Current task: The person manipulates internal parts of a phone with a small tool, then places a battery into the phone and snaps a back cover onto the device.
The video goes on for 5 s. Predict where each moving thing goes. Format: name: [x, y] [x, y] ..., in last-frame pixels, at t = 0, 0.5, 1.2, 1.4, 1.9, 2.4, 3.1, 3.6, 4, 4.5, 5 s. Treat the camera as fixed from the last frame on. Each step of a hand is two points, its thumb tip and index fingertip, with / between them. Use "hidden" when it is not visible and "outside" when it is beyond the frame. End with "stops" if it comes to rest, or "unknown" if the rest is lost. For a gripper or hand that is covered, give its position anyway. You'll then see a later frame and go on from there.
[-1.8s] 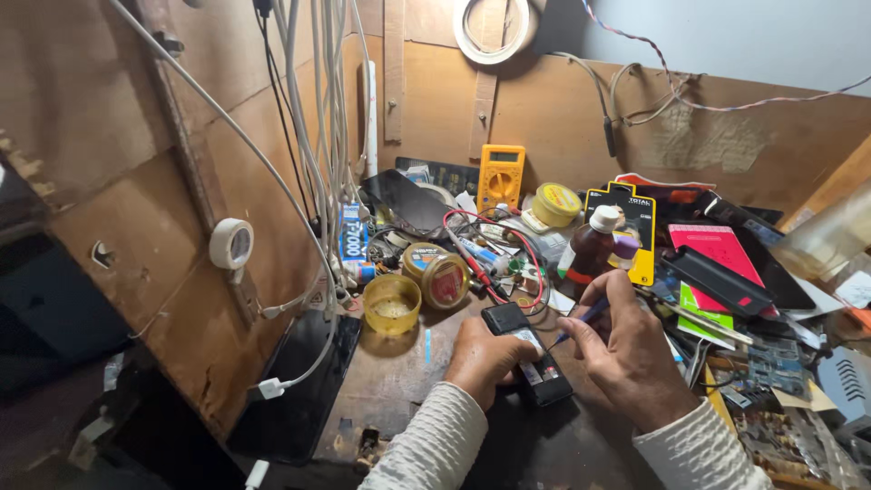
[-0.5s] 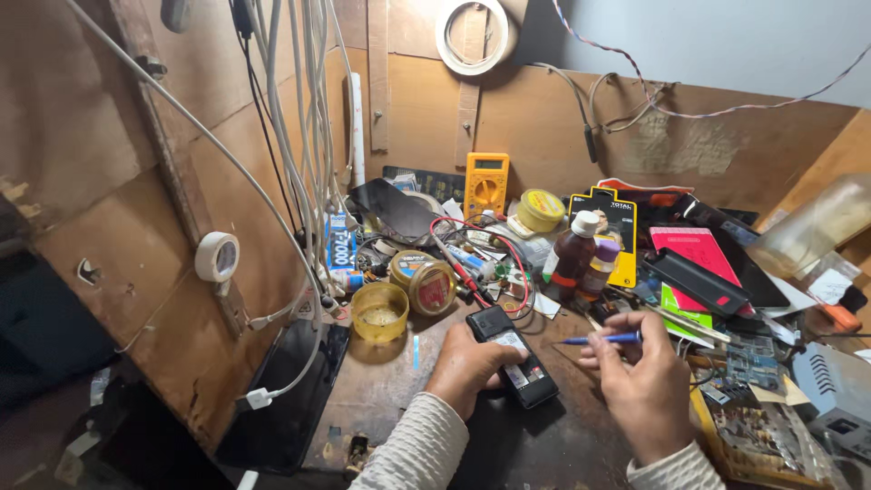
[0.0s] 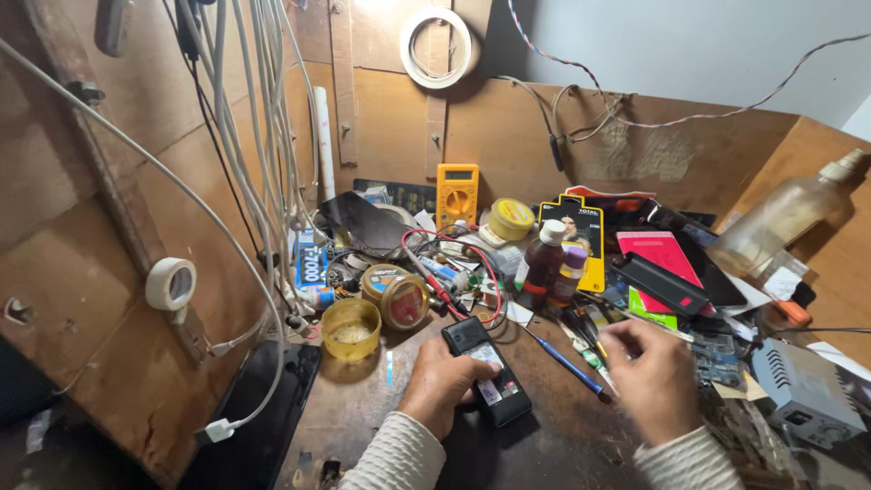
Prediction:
small white and blue glue tube: hidden hidden hidden hidden hidden [607, 334] [596, 318] hidden hidden hidden hidden
left hand: [491, 370]/[486, 357] [485, 328]/[499, 332] [478, 325]/[500, 346] [481, 327]/[502, 349] [482, 327]/[503, 347] [487, 329]/[505, 344] [489, 333]/[502, 344] stops
right hand: [604, 339]/[609, 334] [597, 336]/[595, 311] [587, 346]/[607, 306] [580, 345]/[613, 313] [584, 343]/[608, 327] [603, 325]/[614, 312] [577, 344]/[606, 322] [615, 331]/[604, 322] [614, 347]/[570, 309] [615, 352]/[576, 317] [597, 346]/[576, 317]

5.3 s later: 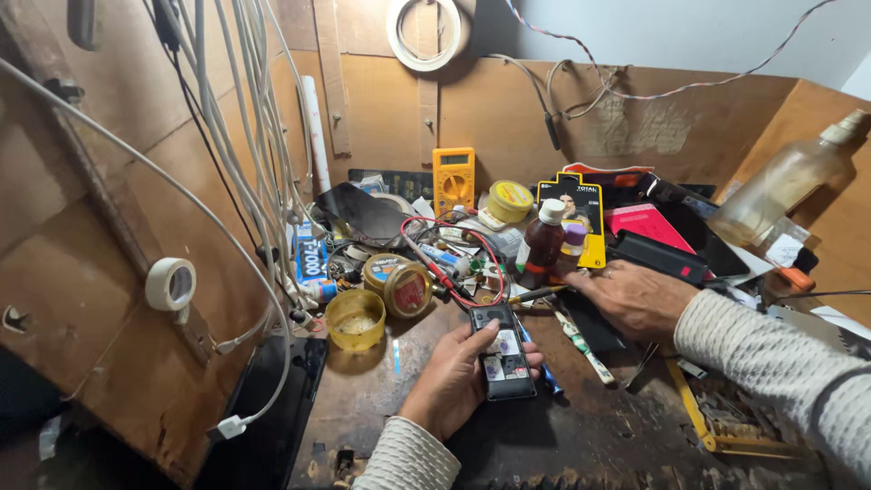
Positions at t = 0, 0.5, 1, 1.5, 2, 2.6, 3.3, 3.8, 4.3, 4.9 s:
black keypad phone: [502, 351] [504, 344] [491, 330] [489, 326] [489, 335] [487, 338] [484, 323] [499, 325] [513, 336] [494, 325]
black phone battery: hidden [614, 271] [548, 317] [494, 348] [489, 349] [488, 352] hidden hidden hidden hidden
left hand: [493, 321]/[509, 329] [470, 311]/[506, 311] [460, 303]/[493, 298] [464, 306]/[491, 289] [466, 307]/[490, 292] [478, 312]/[494, 300] [475, 314]/[493, 303] [485, 319]/[488, 307] [497, 327]/[498, 322] [471, 317]/[482, 311]
right hand: [607, 305]/[573, 274] [640, 266]/[623, 269] [577, 304]/[560, 297] [508, 328]/[503, 313] [496, 336]/[496, 309] [539, 344]/[545, 332] [479, 370]/[496, 320] [519, 328]/[511, 321] [541, 322]/[530, 317] [526, 344]/[510, 334]

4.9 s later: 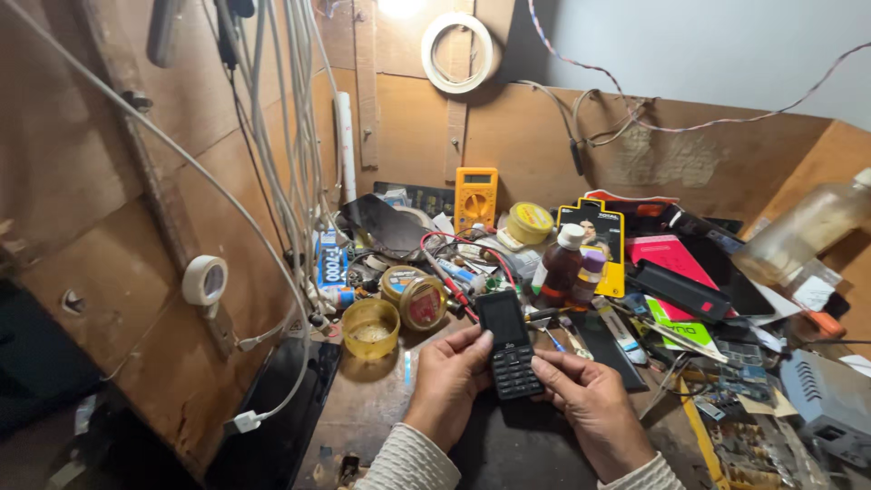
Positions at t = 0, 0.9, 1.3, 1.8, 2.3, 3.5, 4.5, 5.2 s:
left hand: [487, 334]/[498, 329] [487, 339]/[492, 325] [487, 339]/[492, 324] [487, 339]/[493, 324] [488, 339]/[493, 324] [499, 342]/[502, 321] [516, 356]/[519, 329] [527, 370]/[518, 334]
right hand: [540, 366]/[524, 354] [535, 364]/[524, 356] [533, 365]/[523, 356] [535, 364]/[524, 357] [534, 364]/[525, 356] [535, 366]/[523, 354] [590, 351]/[614, 339] [589, 357]/[621, 344]

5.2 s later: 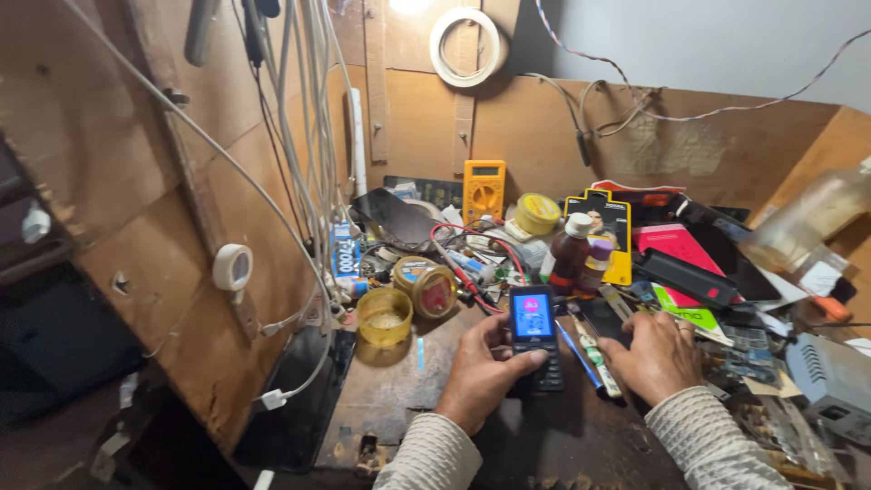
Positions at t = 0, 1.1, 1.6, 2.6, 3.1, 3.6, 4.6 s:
black keypad phone: [535, 339] [497, 319] [498, 318] [533, 339] [535, 342] [533, 343] [535, 334]
black phone back cover: [602, 321] [531, 313] [483, 307] [525, 329] [517, 335] [529, 335] [542, 324]
left hand: [542, 356]/[532, 322] [486, 301]/[510, 296] [481, 305]/[509, 294] [531, 332]/[551, 326] [533, 331]/[549, 325] [525, 290]/[533, 291] [527, 320]/[531, 311]
right hand: [601, 345]/[633, 332] [562, 315]/[554, 302] [494, 331]/[522, 297] [533, 282]/[528, 296] [547, 293]/[538, 301] [557, 303]/[546, 298] [551, 318]/[546, 314]

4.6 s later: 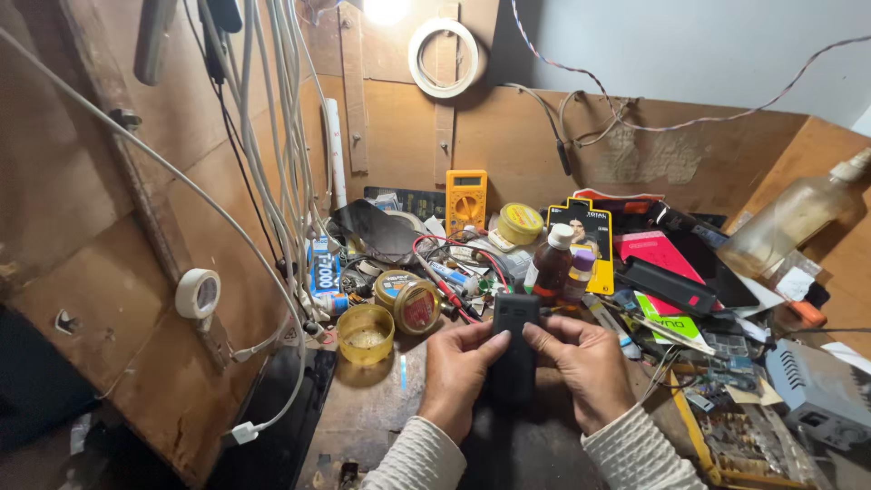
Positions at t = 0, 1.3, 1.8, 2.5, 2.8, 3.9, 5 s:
black keypad phone: [513, 347] [507, 333] [523, 342] [531, 345] [531, 347] [496, 343] [496, 335]
black phone back cover: [513, 347] [511, 331] hidden hidden hidden [497, 342] [498, 334]
left hand: [504, 333]/[508, 323] [495, 331]/[494, 315] [519, 347]/[495, 306] [509, 342]/[509, 320] [511, 344]/[514, 328] [478, 328]/[502, 326] [496, 329]/[495, 312]
right hand: [528, 330]/[523, 326] [521, 365]/[517, 332] [561, 349]/[536, 334] [512, 373]/[536, 333] [517, 379]/[545, 330] [503, 384]/[522, 349] [530, 367]/[527, 353]

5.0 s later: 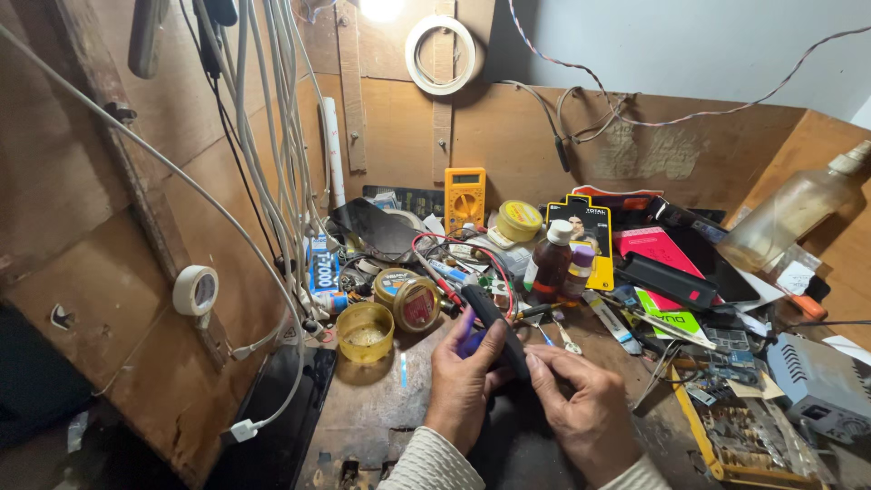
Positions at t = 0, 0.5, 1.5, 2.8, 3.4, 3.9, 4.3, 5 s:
black keypad phone: [497, 332] [499, 334] [489, 336] [474, 334] [469, 338] [501, 348] [505, 351] [527, 341]
black phone back cover: [499, 331] [502, 333] [529, 343] [521, 339] [475, 331] [503, 348] [507, 351] [527, 341]
left hand: [497, 326]/[496, 309] [509, 331]/[513, 330] [459, 315]/[494, 314] [448, 314]/[475, 312] [449, 317]/[476, 308] [490, 324]/[505, 305] [498, 326]/[516, 312] [533, 335]/[537, 321]
right hand: [531, 363]/[528, 349] [531, 372]/[525, 350] [547, 335]/[545, 326] [531, 337]/[565, 351] [467, 350]/[485, 340] [509, 327]/[521, 288] [518, 329]/[523, 304] [564, 322]/[561, 330]

